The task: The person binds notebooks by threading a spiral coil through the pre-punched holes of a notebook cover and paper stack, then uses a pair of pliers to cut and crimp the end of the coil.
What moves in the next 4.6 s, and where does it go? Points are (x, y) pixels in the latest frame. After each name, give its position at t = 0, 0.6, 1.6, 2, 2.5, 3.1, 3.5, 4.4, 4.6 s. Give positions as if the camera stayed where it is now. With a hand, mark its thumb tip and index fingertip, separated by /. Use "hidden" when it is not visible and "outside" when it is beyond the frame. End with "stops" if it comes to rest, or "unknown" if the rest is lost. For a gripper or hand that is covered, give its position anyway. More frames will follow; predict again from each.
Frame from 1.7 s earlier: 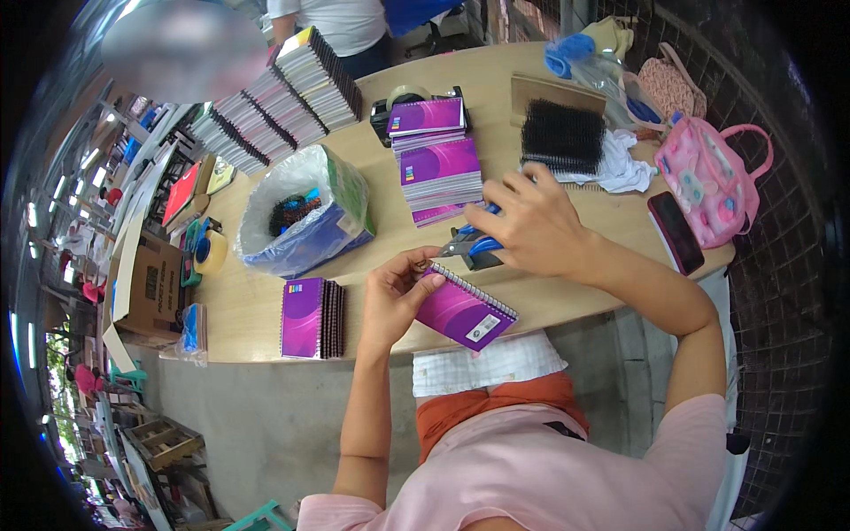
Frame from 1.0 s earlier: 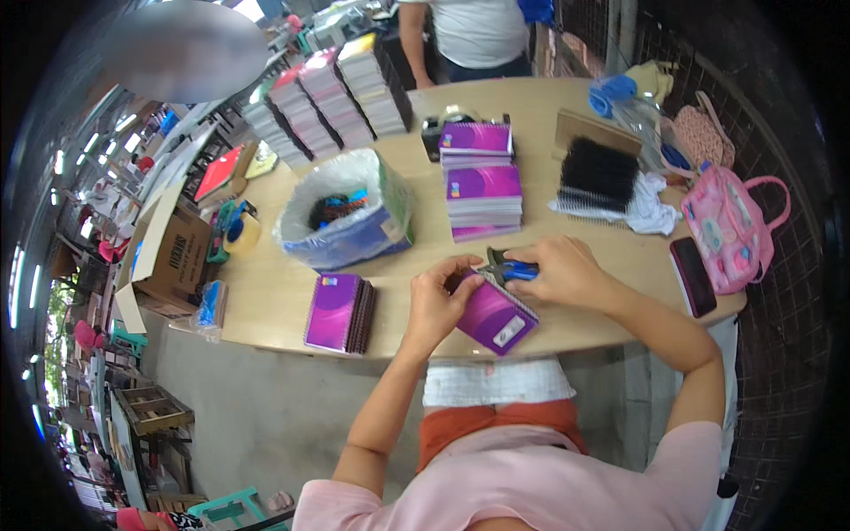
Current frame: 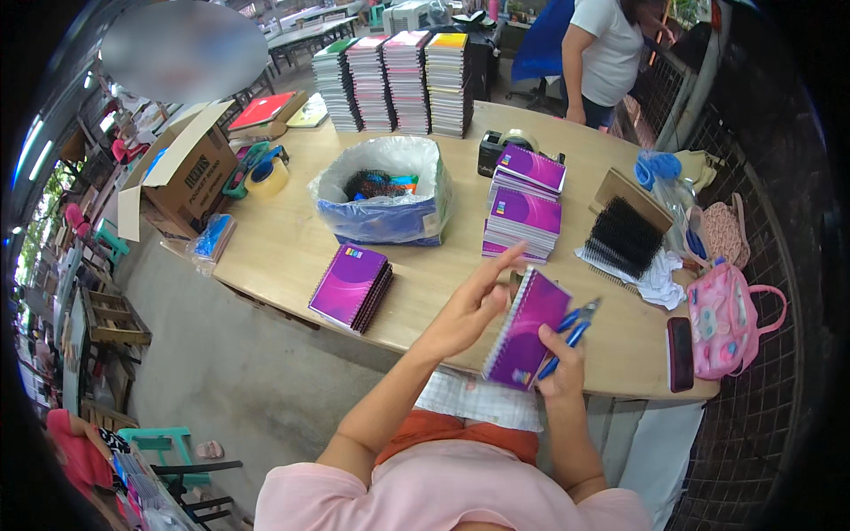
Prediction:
purple spiral notebook: (527, 329) (351, 281) stops
purple spiral notebook: (526, 210) (526, 210) (524, 210) (507, 262) (509, 323) stops
blue-handled pliers: (568, 332) (596, 314) (662, 317) stops
black spiral coil: hidden hidden hidden hidden (570, 314) (563, 321) (562, 323) (570, 329) (556, 328)
left hand: (524, 302)/(533, 273) (323, 265)/(326, 251) (497, 197)/(485, 198) (466, 247)/(468, 205) (496, 317)/(492, 306) stops
right hand: (546, 331)/(545, 309) (581, 327)/(603, 304) (580, 296)/(592, 277) (611, 271)/(613, 263) (564, 317)/(564, 308) (554, 330)/(553, 319) (553, 330)/(552, 320) (546, 332)/(549, 323) (540, 332)/(546, 320)

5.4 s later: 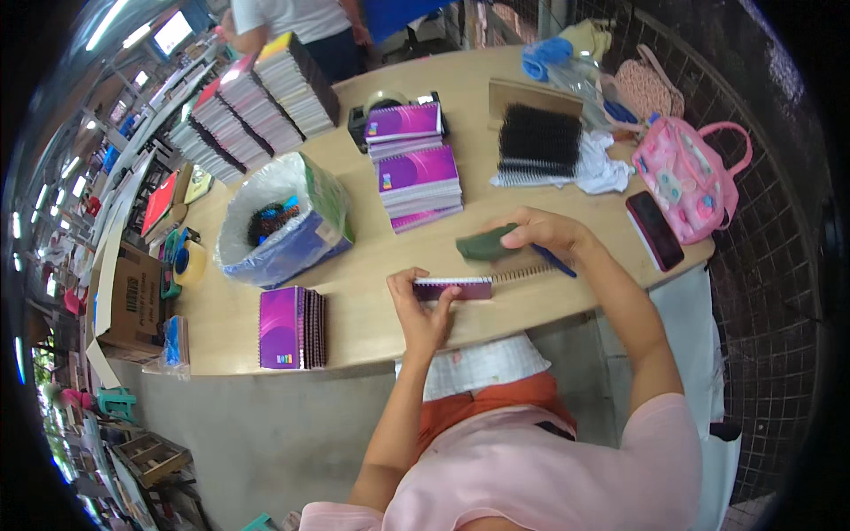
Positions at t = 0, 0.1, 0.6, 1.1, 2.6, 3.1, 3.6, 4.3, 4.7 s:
purple spiral notebook: (452, 288) (456, 291) (460, 289) (473, 291) (482, 289) (473, 297) (469, 308) (469, 313) (430, 275)
blue-handled pliers: (552, 258) (552, 258) (552, 258) (552, 258) (552, 258) (529, 244) (452, 254) (470, 270) (499, 271)
dark green rubber pad: (487, 244) (486, 261) (516, 255) (499, 267) (471, 238) (466, 233) stops
black spiral coil: (515, 275) (528, 292) (527, 285) (509, 290) (490, 277) (481, 275) (476, 286) (479, 291) (449, 269)
left hand: (455, 288)/(423, 276) (460, 289)/(426, 277) (460, 286)/(428, 275) (469, 289)/(441, 276) (446, 281)/(421, 251) (435, 285)/(402, 251) (432, 292)/(394, 250) (433, 292)/(393, 251) (448, 332)/(425, 315)
right hand: (492, 260)/(478, 245) (499, 261)/(482, 250) (512, 269)/(494, 261) (502, 268)/(487, 255) (485, 250)/(478, 228) (526, 259)/(529, 223) (470, 265)/(450, 253) (477, 274)/(466, 257) (477, 281)/(481, 253)

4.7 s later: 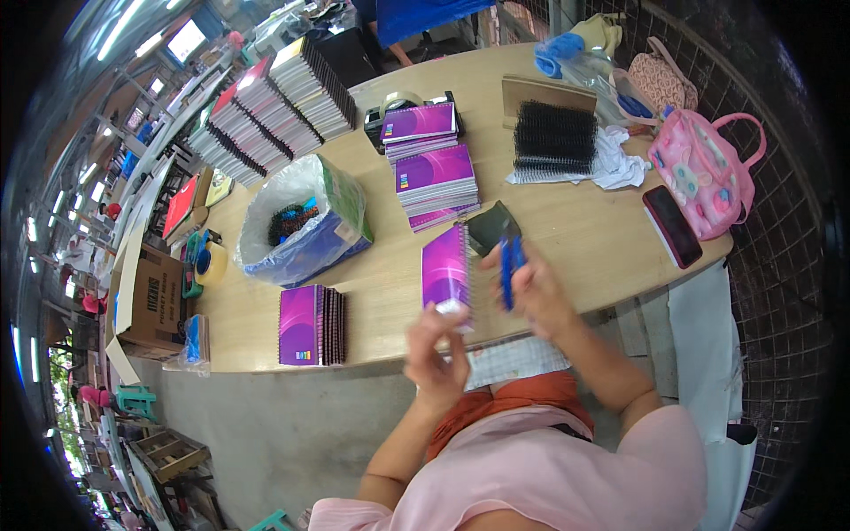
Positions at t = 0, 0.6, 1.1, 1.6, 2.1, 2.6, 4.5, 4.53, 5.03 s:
purple spiral notebook: (446, 272) (462, 326) (463, 333) (464, 330) (314, 221) (276, 260) (299, 325) stops
purple spiral notebook: (433, 169) (433, 169) (433, 169) (433, 169) (433, 169) (433, 169) (420, 235) (425, 249) (471, 277)
blue-handled pliers: (510, 265) (490, 274) (478, 278) (472, 273) (528, 245) (585, 253) (591, 238) stops
black spiral coil: (465, 265) (471, 313) (473, 320) (473, 312) (303, 190) (274, 254) (318, 324) stops
left hand: (465, 329)/(441, 311) (441, 292)/(445, 261) (447, 300)/(451, 268) (443, 290)/(439, 262) (282, 201)/(275, 186) (247, 299)/(247, 277) (381, 248)/(358, 216) (385, 269)/(364, 235) (448, 280)/(441, 270)
right hand: (493, 278)/(497, 250) (488, 295)/(489, 251) (490, 295)/(480, 262) (487, 280)/(471, 250) (523, 262)/(520, 221) (575, 268)/(579, 238) (549, 173)/(548, 170) (551, 172)/(548, 168) (523, 251)/(514, 241)

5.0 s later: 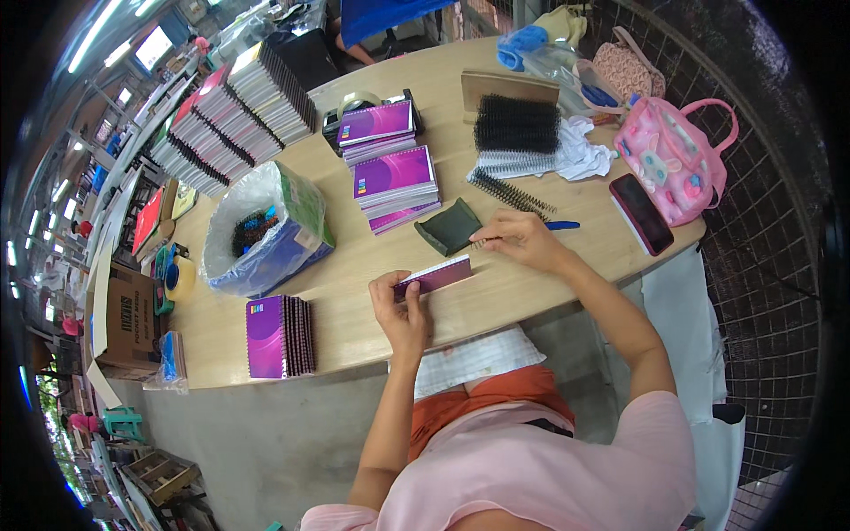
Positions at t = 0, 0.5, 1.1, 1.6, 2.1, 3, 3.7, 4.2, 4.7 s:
purple spiral notebook: (434, 277) (439, 272) (443, 273) (443, 271) (443, 286) (430, 289) (443, 283) (439, 284) (451, 285)
dark green rubber pad: (448, 227) (448, 227) (448, 227) (448, 227) (441, 229) (470, 254) (456, 249) (437, 262) (434, 247)
black spiral coil: (495, 240) (493, 239) (484, 251) (482, 251) (502, 271) (503, 281) (491, 272) (471, 280) (466, 272)
left hand: (412, 282)/(404, 272) (419, 276)/(413, 270) (422, 277)/(417, 273) (429, 277)/(427, 270) (452, 288)/(416, 279) (436, 290)/(403, 281) (445, 285)/(410, 270) (421, 286)/(386, 259) (425, 285)/(395, 257)
right hand: (487, 248)/(476, 239) (486, 251)/(476, 242) (479, 258)/(473, 247) (473, 263)/(472, 251) (445, 259)/(457, 207) (493, 238)/(475, 255) (485, 263)/(462, 260) (465, 269)/(458, 269) (461, 258)/(459, 255)

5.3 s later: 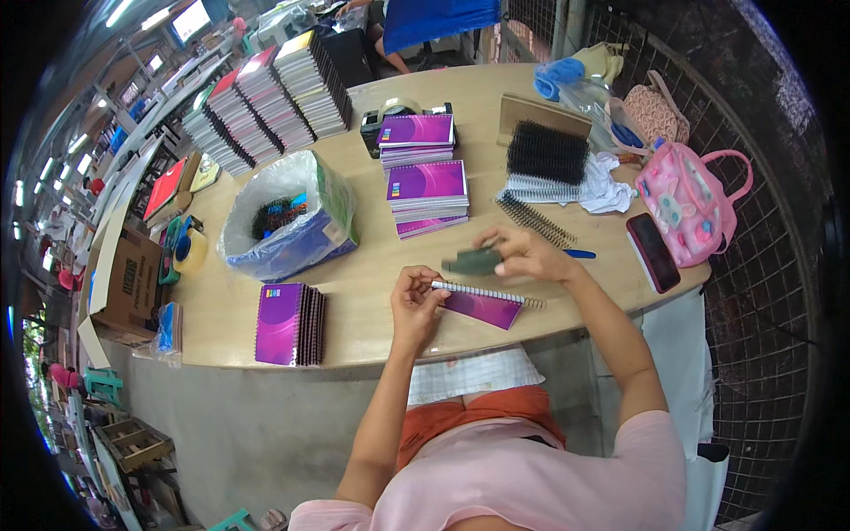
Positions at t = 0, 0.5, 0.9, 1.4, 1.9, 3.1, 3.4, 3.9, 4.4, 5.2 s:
purple spiral notebook: (478, 305) (480, 298) (481, 295) (482, 294) (460, 287) (464, 285) (460, 287) (464, 287) (464, 283) (469, 295)
dark green rubber pad: (473, 262) (496, 253) (494, 265) (494, 256) (473, 253) (473, 253) (473, 253) (474, 255) (461, 253) (459, 264)
black spiral coil: (494, 295) (499, 299) (503, 297) (513, 297) (492, 278) (492, 274) (488, 276) (496, 277) (490, 272) (480, 288)
left hand: (447, 292)/(431, 274) (450, 295)/(434, 275) (451, 293)/(435, 271) (452, 295)/(437, 270) (430, 287)/(410, 265) (432, 283)/(418, 264) (431, 286)/(420, 276) (434, 289)/(423, 282) (435, 288)/(425, 281) (436, 283)/(421, 271)
right hand: (518, 273)/(481, 261) (544, 268)/(501, 251) (537, 270)/(504, 266) (533, 267)/(502, 262) (508, 370)/(502, 353) (409, 416)/(399, 402) (461, 395)/(452, 378) (469, 260)/(473, 234) (465, 264)/(464, 247) (455, 259)/(451, 259)

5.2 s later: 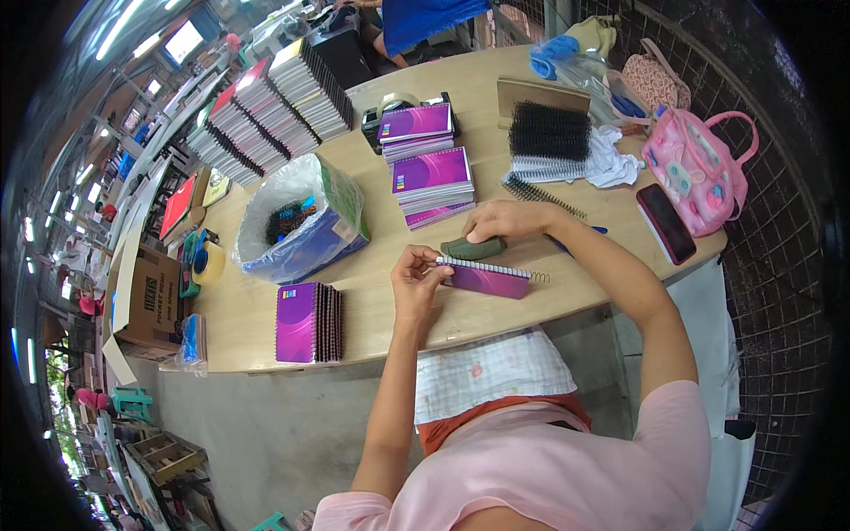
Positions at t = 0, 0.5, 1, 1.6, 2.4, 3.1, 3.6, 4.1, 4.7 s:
purple spiral notebook: (485, 277) (482, 281) (481, 287) (483, 282) (502, 301) (499, 300) (482, 314) (475, 293) (466, 305)
blue-handled pliers: (578, 238) (578, 238) (578, 238) (578, 238) (578, 238) (578, 238) (579, 243) (566, 229) (425, 261)
dark green rubber pad: (473, 247) (486, 231) (472, 256) (487, 250) (490, 249) (490, 249) (490, 249) (490, 249) hidden
black spiral coil: (495, 269) (492, 270) (493, 284) (468, 265) (509, 279) (492, 277) (491, 292) (485, 274) (477, 283)
left hand: (451, 268)/(435, 257) (449, 272)/(433, 261) (445, 276)/(434, 264) (451, 274)/(440, 259) (467, 287)/(466, 270) (470, 287)/(468, 269) (447, 291)/(448, 280) (440, 272)/(435, 250) (434, 281)/(419, 248)
right hand: (467, 242)/(464, 243) (497, 197)/(466, 224) (468, 244)/(464, 252) (473, 263)/(479, 242) (528, 276)/(530, 264) (504, 283)/(506, 262) (583, 261)/(591, 223) (574, 244)/(565, 223) (470, 263)/(451, 243)

